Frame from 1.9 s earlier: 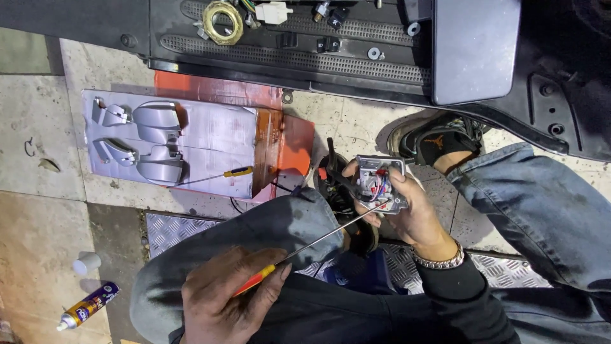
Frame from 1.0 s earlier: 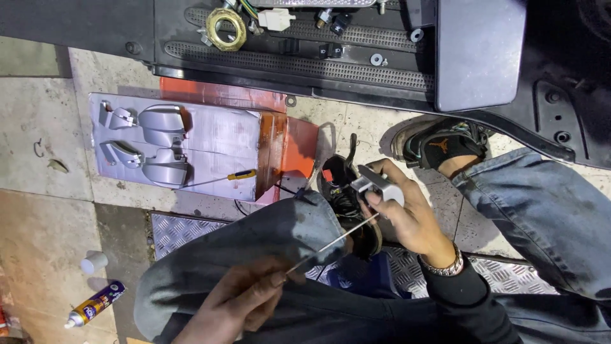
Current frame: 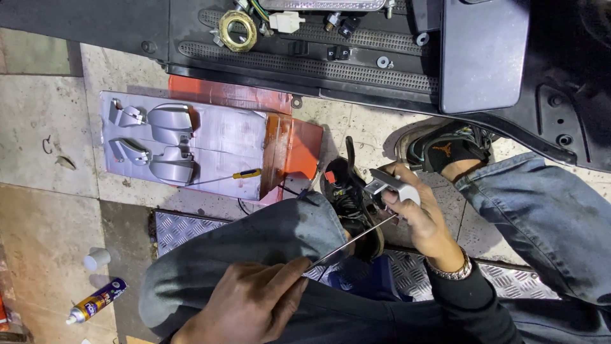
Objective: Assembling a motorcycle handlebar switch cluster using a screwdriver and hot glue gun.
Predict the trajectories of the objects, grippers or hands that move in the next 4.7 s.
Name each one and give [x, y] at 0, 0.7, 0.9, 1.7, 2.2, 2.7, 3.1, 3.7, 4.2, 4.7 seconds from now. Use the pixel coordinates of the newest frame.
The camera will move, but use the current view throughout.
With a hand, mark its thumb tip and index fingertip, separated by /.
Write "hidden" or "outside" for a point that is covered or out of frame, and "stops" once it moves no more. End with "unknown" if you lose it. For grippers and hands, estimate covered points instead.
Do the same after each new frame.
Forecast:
silver handlebar switch housing with cable: [392, 191] [389, 194] [392, 201] [411, 177] [395, 168] [353, 176] [351, 171] [334, 191] [348, 200] [343, 333]
long screwdriver with red and yellow handle: [323, 259] [315, 263] [316, 270] [227, 136] [197, 59] [212, 12] [216, 8] [209, 25] stops
left hand: [305, 284]/[309, 263] [300, 287]/[302, 268] [301, 298]/[300, 284] [211, 182]/[224, 190] [189, 82]/[184, 75] [211, 20]/[197, 27] [215, 14]/outside [309, 198]/[309, 159] [326, 208]/[327, 168] outside/[326, 326]
right hand: [388, 198]/[379, 182] [384, 196]/[367, 176] [388, 204]/[373, 172] [422, 172]/[382, 153] [444, 180]/[396, 162] [370, 201]/[350, 142] [342, 208]/[348, 164] [348, 225]/[341, 186] [375, 217]/[360, 202] [358, 339]/[350, 283]

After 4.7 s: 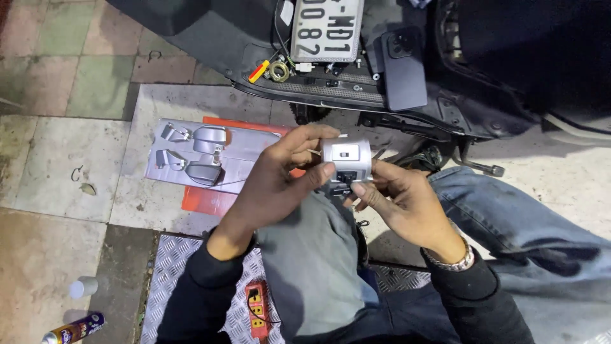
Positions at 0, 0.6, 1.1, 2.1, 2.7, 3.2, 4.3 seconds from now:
silver handlebar switch housing with cable: [346, 164] [350, 196] [364, 183] [382, 138] [386, 116] [364, 83] hidden
left hand: [338, 172]/[339, 133] [353, 222]/[348, 166] [369, 207]/[359, 159] [393, 161]/[381, 113] [391, 131]/[383, 91] [373, 91]/[357, 70] unknown
right hand: [353, 189]/[347, 162] [360, 221]/[364, 190] [372, 211]/[376, 184] [390, 165]/[392, 144] [392, 137]/[391, 134] [380, 100]/[420, 54] unknown

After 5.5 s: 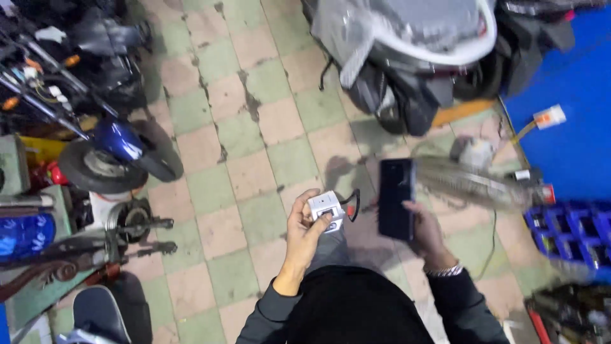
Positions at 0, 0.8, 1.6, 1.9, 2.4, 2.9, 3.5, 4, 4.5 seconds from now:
silver handlebar switch housing with cable: [327, 210] [333, 57] [268, 281] outside outside outside outside outside outside
dark gray smartphone: [396, 199] outside hidden hidden hidden hidden hidden hidden hidden
left hand: [331, 217]/[319, 195] [338, 55]/[315, 51] [285, 293]/[247, 293] outside outside outside outside outside outside
right hand: [406, 205]/[395, 202] [412, 13]/outside [288, 267]/[259, 257] outside outside outside outside outside outside

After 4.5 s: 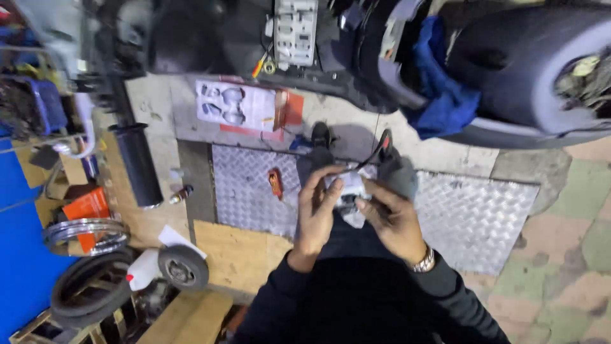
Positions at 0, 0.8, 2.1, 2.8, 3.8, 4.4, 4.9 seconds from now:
silver handlebar switch housing with cable: [348, 191] [326, 135] [313, 132] [322, 110] stops
small black switch button: hidden hidden [281, 94] [283, 80] stops
left hand: [342, 183]/[340, 169] [328, 143]/[319, 126] [277, 114]/[273, 111] [287, 73]/[287, 72] stops
right hand: [357, 204]/[358, 180] [333, 139]/[331, 135] [317, 131]/[320, 129] [328, 115]/[330, 112] stops

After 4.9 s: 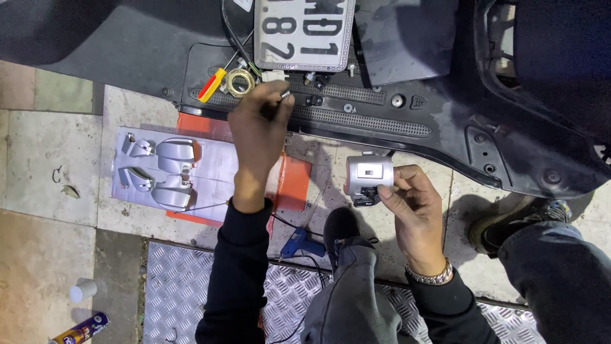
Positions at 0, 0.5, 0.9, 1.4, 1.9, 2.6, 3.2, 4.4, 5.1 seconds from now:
silver handlebar switch housing with cable: [369, 179] [368, 178] [371, 178] [368, 195] [376, 212] [383, 214] [366, 205] [264, 255] outside
small black switch button with white symbol: [313, 100] [316, 100] [317, 102] [364, 181] [372, 199] [386, 210] [367, 206] hidden hidden
left hand: [291, 97]/[286, 87] [312, 111]/[312, 94] [320, 115]/[318, 106] [358, 184]/[364, 170] [372, 206]/[375, 192] [375, 223]/[384, 194] [361, 210]/[362, 192] [212, 275]/[232, 267] outside
right hand: [385, 190]/[389, 181] [382, 189]/[385, 181] [384, 187]/[388, 180] [373, 201]/[381, 194] [379, 211]/[385, 204] [389, 210]/[396, 210] [369, 214]/[380, 198] [307, 247]/[301, 229] [317, 248]/[321, 228]

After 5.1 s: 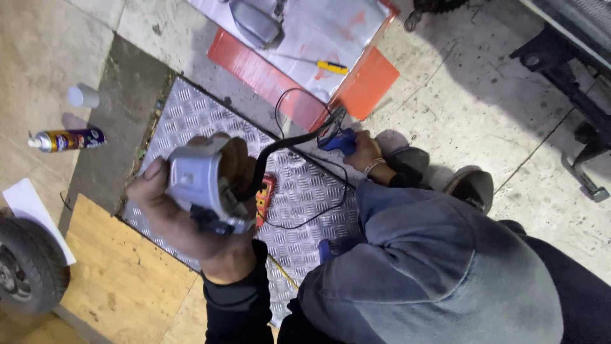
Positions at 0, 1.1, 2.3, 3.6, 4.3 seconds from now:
silver handlebar switch housing with cable: [205, 183] [334, 171] [372, 126] [380, 118] [383, 118]
blue hot glue gun: [338, 142] [399, 93] [470, 124] [456, 160] [461, 162]
left hand: [156, 160]/[202, 168] [321, 153]/[334, 151] [355, 115]/[370, 119] [369, 117]/[379, 122] [368, 114]/[387, 115]
right hand: [344, 158]/[355, 142] [393, 95]/[385, 108] [457, 146]/[446, 127] [443, 178]/[438, 172] [448, 178]/[447, 165]

